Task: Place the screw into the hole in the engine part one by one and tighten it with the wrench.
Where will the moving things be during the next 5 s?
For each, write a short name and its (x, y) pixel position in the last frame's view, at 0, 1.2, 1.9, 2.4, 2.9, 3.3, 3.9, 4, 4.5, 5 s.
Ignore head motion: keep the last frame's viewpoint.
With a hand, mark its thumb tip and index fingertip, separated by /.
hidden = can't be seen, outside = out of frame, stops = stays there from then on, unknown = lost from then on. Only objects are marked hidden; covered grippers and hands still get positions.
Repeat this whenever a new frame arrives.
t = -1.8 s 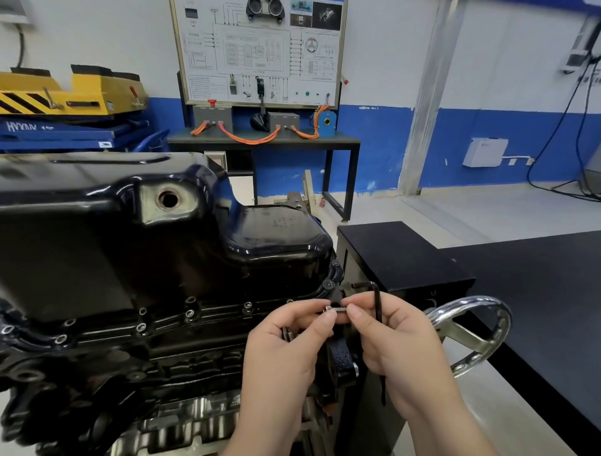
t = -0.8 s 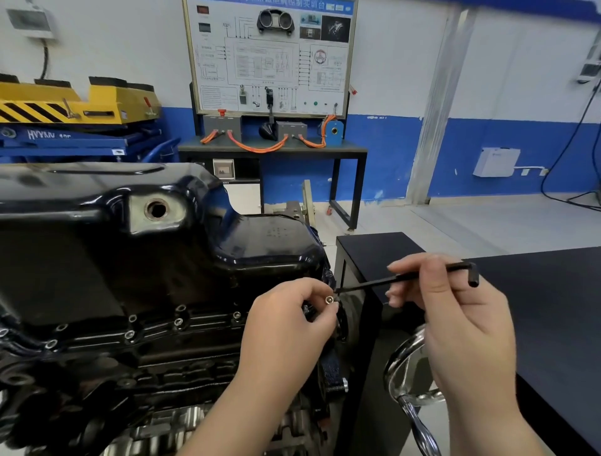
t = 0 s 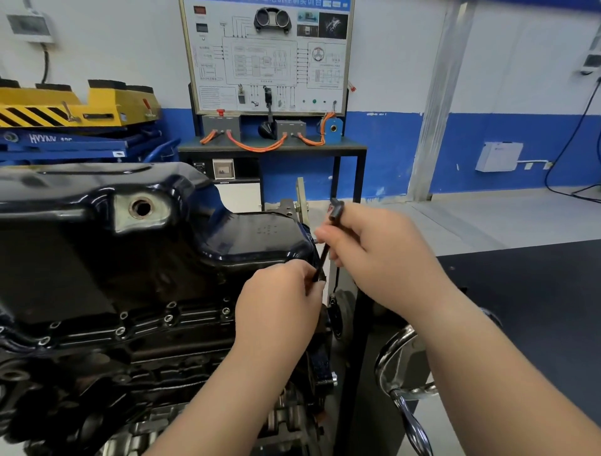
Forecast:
black L-shaped hex wrench: (327, 244) (344, 250) (347, 252) (334, 248) (341, 250) (344, 243) (332, 235) (329, 232) (326, 233) (324, 240)
left hand: (324, 273)/(317, 271) (316, 280)/(315, 267) (312, 276)/(315, 271) (300, 291)/(318, 277) (305, 294)/(312, 277) stops
right hand: (316, 224)/(323, 241) (340, 234)/(338, 250) (343, 236)/(341, 253) (329, 227)/(329, 247) (337, 231)/(333, 247) (343, 221)/(336, 240) (324, 211)/(324, 235) (316, 215)/(323, 239) (323, 231)/(309, 231) (308, 239)/(324, 250)

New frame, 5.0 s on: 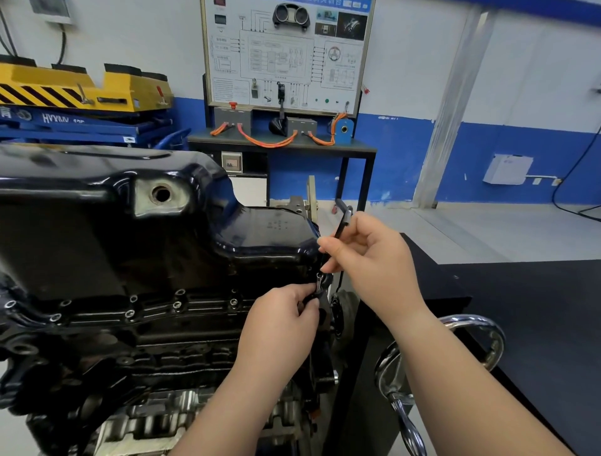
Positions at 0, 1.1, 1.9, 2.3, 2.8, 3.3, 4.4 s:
left hand: (314, 290)/(316, 269) (315, 301)/(321, 274) (314, 305)/(319, 276) stops
right hand: (320, 237)/(336, 249) (333, 231)/(319, 218) (331, 232)/(315, 228) (328, 231)/(321, 226) (326, 235)/(335, 243) (327, 234)/(323, 233) (341, 236)/(327, 215)

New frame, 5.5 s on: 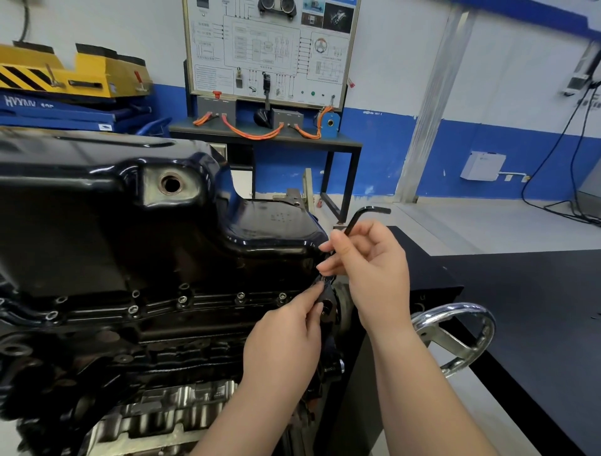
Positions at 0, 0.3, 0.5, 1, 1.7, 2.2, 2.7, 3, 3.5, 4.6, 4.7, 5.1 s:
left hand: (321, 300)/(325, 271) (322, 300)/(326, 271) (321, 300)/(325, 269) (321, 300)/(324, 271) (320, 300)/(323, 270) (321, 301)/(325, 270) (319, 302)/(323, 270) (320, 302)/(323, 271) (320, 302)/(323, 270) (315, 305)/(327, 271) (311, 301)/(326, 276) (337, 212)/(346, 205)
right hand: (333, 231)/(337, 234) (332, 235)/(327, 231) (327, 235)/(340, 240) (327, 233)/(331, 239) (329, 235)/(341, 240) (332, 236)/(329, 233) (345, 231)/(329, 220) (333, 233)/(347, 244) (330, 237)/(334, 237) (332, 240)/(327, 239) (325, 241)/(334, 249) (331, 240)/(319, 227)

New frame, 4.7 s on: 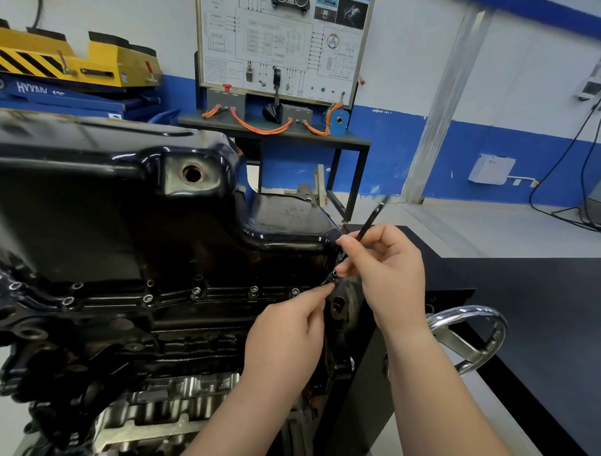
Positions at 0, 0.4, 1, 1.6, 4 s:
black L-shaped hex wrench: (357, 240) (355, 232) (357, 237) (359, 243) (360, 224)
left hand: (324, 298)/(339, 273) (359, 209)/(367, 203) (405, 205)/(391, 208) (374, 234)/(350, 229) (371, 185)/(352, 182)
right hand: (340, 238)/(351, 246) (346, 237)/(335, 223) (331, 239)/(357, 247) (338, 240)/(334, 232) (348, 222)/(351, 236)

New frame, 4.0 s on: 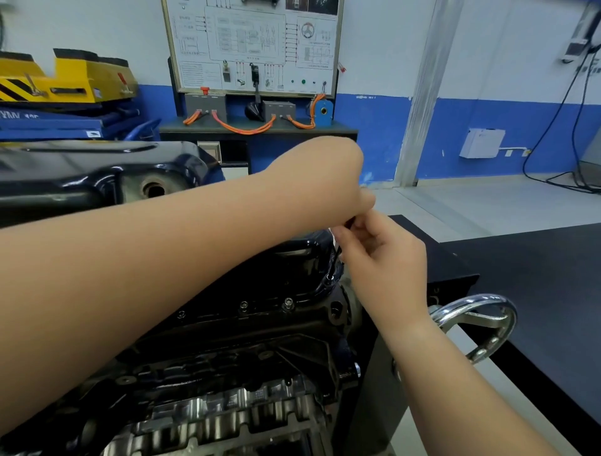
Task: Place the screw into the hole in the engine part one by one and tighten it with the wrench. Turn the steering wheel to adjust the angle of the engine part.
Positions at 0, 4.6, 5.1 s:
engine block with black oil pan: (174, 301) hidden (178, 376)

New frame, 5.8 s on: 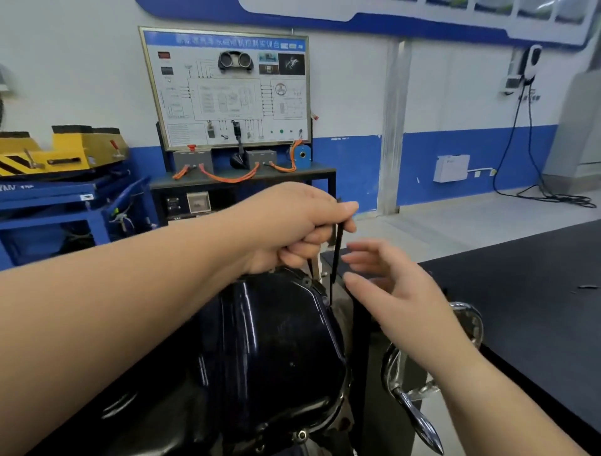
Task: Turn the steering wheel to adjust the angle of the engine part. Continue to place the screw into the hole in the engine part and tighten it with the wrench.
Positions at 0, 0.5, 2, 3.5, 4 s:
black L-shaped hex wrench: (337, 252) (321, 230) (343, 248) (347, 257) (349, 250)
small silver socket screw: hidden (277, 219) (326, 223) (310, 271) (313, 268)
left hand: (354, 207)/(349, 233) (295, 180)/(296, 221) (332, 223)/(320, 226) (315, 279)/(319, 275) (313, 271)/(317, 268)
right hand: (344, 274)/(339, 246) (316, 220)/(302, 230) (330, 226)/(318, 235) (359, 231)/(335, 257) (337, 234)/(326, 248)

